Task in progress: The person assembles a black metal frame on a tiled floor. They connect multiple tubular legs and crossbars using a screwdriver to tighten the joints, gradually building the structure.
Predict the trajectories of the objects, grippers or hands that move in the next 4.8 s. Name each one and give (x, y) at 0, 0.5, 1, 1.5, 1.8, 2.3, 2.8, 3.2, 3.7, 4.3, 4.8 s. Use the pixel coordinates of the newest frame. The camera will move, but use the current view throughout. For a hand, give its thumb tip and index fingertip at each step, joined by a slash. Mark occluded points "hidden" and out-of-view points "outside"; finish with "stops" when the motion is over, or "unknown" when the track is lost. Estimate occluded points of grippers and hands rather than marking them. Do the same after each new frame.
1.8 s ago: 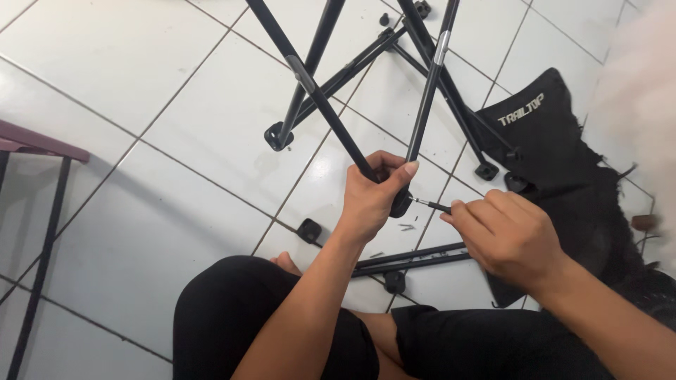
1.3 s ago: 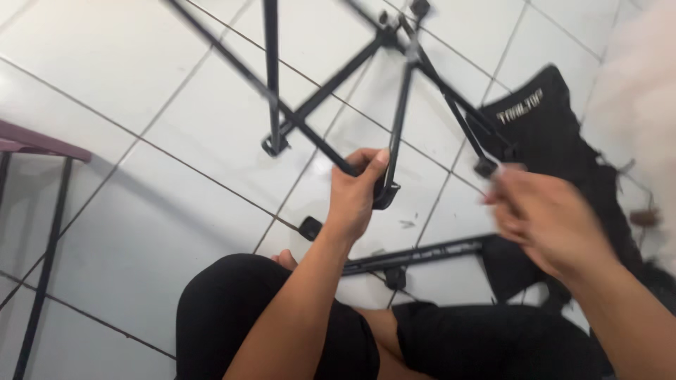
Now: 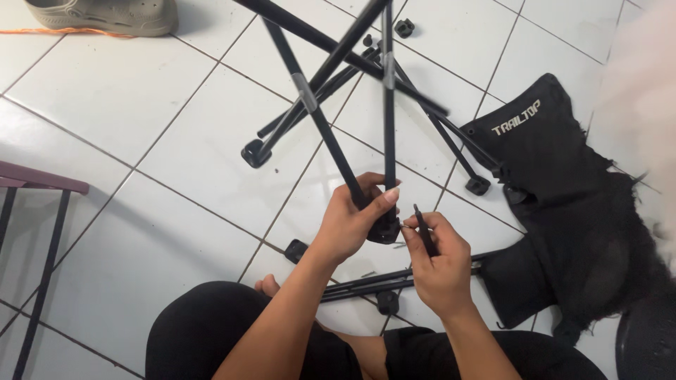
black tubular folding chair frame: (343, 111) (357, 116) (358, 109) (365, 114) (343, 105) (329, 106) (334, 111) (334, 102) (333, 99) (354, 106) (370, 109)
small black screwdriver: (425, 231) (431, 231) (435, 237) (430, 229) (452, 231) (439, 233) (422, 223) (419, 225) (419, 228) (396, 226) (393, 245)
small silver screw: (402, 225) (405, 224) (408, 228) (404, 224) (401, 222) (395, 218) (390, 217) (390, 218) (391, 222) (378, 217) hidden
left hand: (396, 192)/(399, 186) (408, 197)/(401, 191) (410, 195)/(401, 197) (411, 196)/(407, 200) (391, 177)/(397, 182) (380, 173)/(390, 180) (379, 174)/(388, 181) (371, 174)/(378, 186) (377, 176)/(381, 183) (381, 187)/(383, 191) (379, 204)/(375, 207)
right hand: (406, 228)/(407, 226) (410, 227)/(411, 223) (414, 237)/(414, 225) (406, 231)/(409, 228) (441, 240)/(439, 215) (436, 244)/(435, 224) (447, 235)/(429, 215) (444, 237)/(430, 221) (416, 235)/(430, 226) (394, 238)/(398, 245) (396, 234)/(403, 248)

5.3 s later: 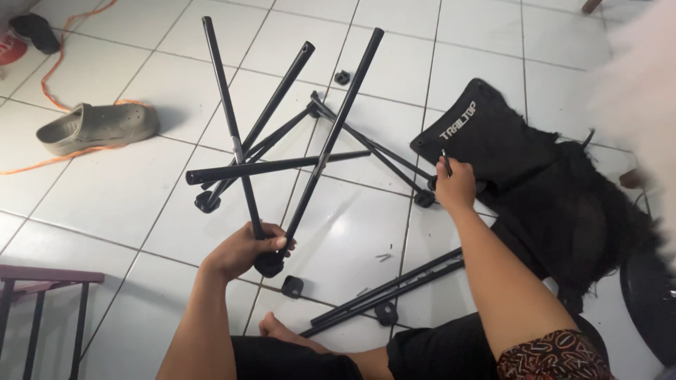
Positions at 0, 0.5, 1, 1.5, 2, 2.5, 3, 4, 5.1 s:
black tubular folding chair frame: (296, 158) (324, 161) (318, 165) (299, 168) (267, 176) (272, 177) (272, 179) (283, 174) (254, 161)
small black screwdriver: (447, 164) (410, 166) (341, 188) (316, 190) (388, 195) (373, 214) (379, 191) hidden (358, 198)
left hand: (289, 242)/(289, 246) (296, 240)/(295, 241) (285, 240)/(285, 240) (269, 220)/(264, 228) (297, 210)/(295, 206) (314, 217)/(310, 212) (314, 223)/(305, 216) (323, 221)/(318, 220) (308, 190)/(310, 189)
right hand: (436, 161)/(440, 160) (394, 167)/(388, 166) (325, 209)/(324, 196) (307, 200)/(316, 193) (365, 199)/(382, 205) (359, 197)/(359, 204) (357, 158)/(353, 171) (369, 231)/(365, 211) (347, 204)/(347, 196)

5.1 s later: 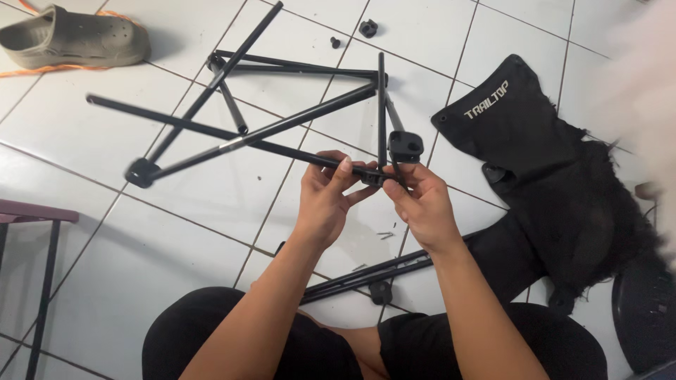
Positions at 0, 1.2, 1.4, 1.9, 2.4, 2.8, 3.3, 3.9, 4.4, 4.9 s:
small black screwdriver: (399, 176) (425, 176) (426, 172) (426, 169) (424, 170) (442, 184) (396, 230) (440, 192) (416, 199) (395, 199)
small silver screw: (388, 236) (388, 236) (388, 236) (388, 236) (388, 236) (388, 236) (393, 221) (405, 188) (388, 194) (390, 190)
left hand: (346, 160)/(345, 159) (359, 156)/(359, 161) (357, 156)/(360, 160) (362, 160)/(362, 161) (366, 160)/(364, 163) (363, 159)/(362, 163) (360, 155)/(358, 159) (364, 159)/(364, 164) (367, 161)/(366, 164) (372, 162)/(372, 167)
right hand: (387, 182)/(385, 172) (413, 191)/(412, 180) (415, 187)/(412, 177) (416, 182)/(410, 174) (414, 180)/(408, 172) (422, 183)/(419, 188) (395, 237)/(399, 233) (419, 204)/(424, 197) (390, 202)/(397, 192) (377, 204)/(388, 188)

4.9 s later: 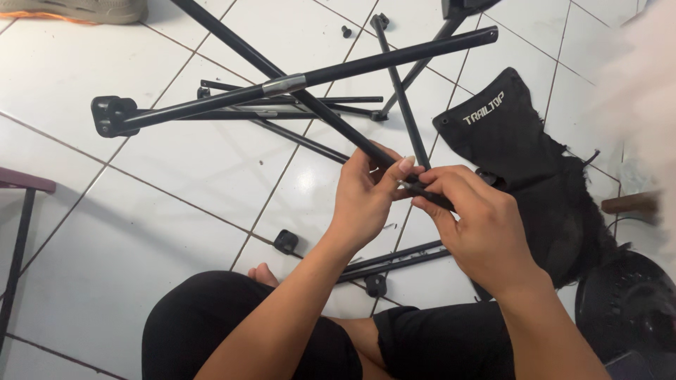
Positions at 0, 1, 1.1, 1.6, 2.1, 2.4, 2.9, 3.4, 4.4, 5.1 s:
black tubular folding chair frame: (317, 95) (311, 88) (310, 90) (307, 92) (304, 93) (309, 92) (327, 85) (324, 96) (322, 93) (321, 108)
small black screwdriver: (433, 197) (470, 169) (463, 172) (462, 194) (453, 215) (462, 213) (454, 219) (483, 192) (463, 191) (452, 209)
left hand: (406, 159)/(401, 164) (418, 150)/(412, 157) (416, 151)/(411, 157) (419, 151)/(413, 157) (422, 147)/(417, 158) (422, 148)/(416, 159) (426, 156)/(418, 164) (425, 157)/(417, 165) (429, 155)/(417, 165) (415, 166)/(406, 166)
right hand: (414, 201)/(426, 186) (438, 187)/(440, 173) (437, 187)/(438, 175) (433, 190)/(439, 175) (445, 185)/(440, 178) (438, 189)/(448, 182) (441, 199)/(444, 190) (517, 219)/(504, 188) (495, 212)/(534, 217) (457, 216)/(480, 229)

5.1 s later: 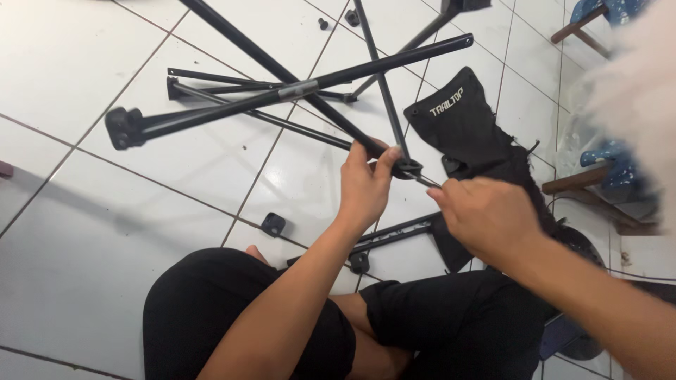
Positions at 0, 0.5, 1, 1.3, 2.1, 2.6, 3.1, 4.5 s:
black tubular folding chair frame: (306, 95) (309, 110) (303, 115) (297, 115) (292, 116) (287, 116) (284, 116) (296, 116)
small black screwdriver: (430, 184) (403, 198) (407, 201) (403, 196) (396, 200) (385, 195) (387, 188) (377, 199)
small silver screw: (409, 173) (392, 183) (394, 182) (391, 181) hidden hidden hidden hidden
left hand: (395, 148)/(386, 150) (376, 158)/(372, 158) (377, 164)/(372, 164) (374, 162)/(369, 162) (371, 166)/(368, 167) (370, 166)/(365, 169) (371, 165)/(368, 168) (362, 165)/(359, 169)
right hand: (435, 189)/(454, 200) (402, 196)/(396, 213) (406, 193)/(397, 209) (394, 201)/(403, 204) (389, 201)/(394, 203) (387, 193)/(387, 202) (385, 192)/(389, 200) (374, 187)/(372, 201)

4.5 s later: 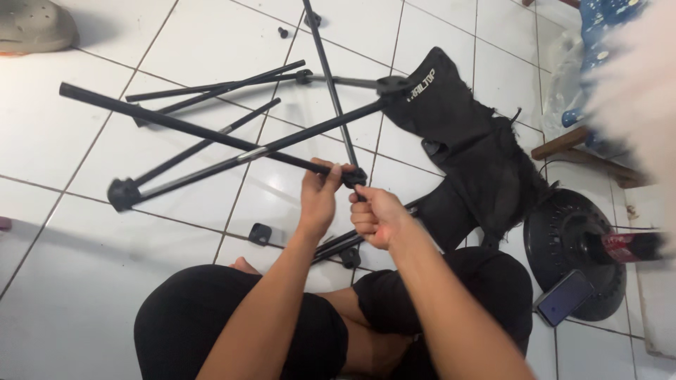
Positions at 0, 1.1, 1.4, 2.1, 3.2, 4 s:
black tubular folding chair frame: (264, 127) (267, 128) (262, 131) (249, 117) (270, 99) (219, 98)
small black screwdriver: (359, 195) (380, 157) (385, 154) (384, 79) (357, 211) (406, 81)
small silver screw: (358, 202) (358, 202) (358, 202) (358, 202) hidden (362, 40)
left hand: (336, 165)/(335, 169) (324, 179)/(319, 173) (318, 196)/(311, 188) (350, 126)/(347, 88) (351, 74)/(359, 45) (346, 70)/(357, 23)
right hand: (355, 184)/(354, 198) (373, 154)/(371, 166) (382, 148)/(383, 161) (378, 89)/(366, 96) (357, 213)/(356, 208) (375, 58)/(378, 56)

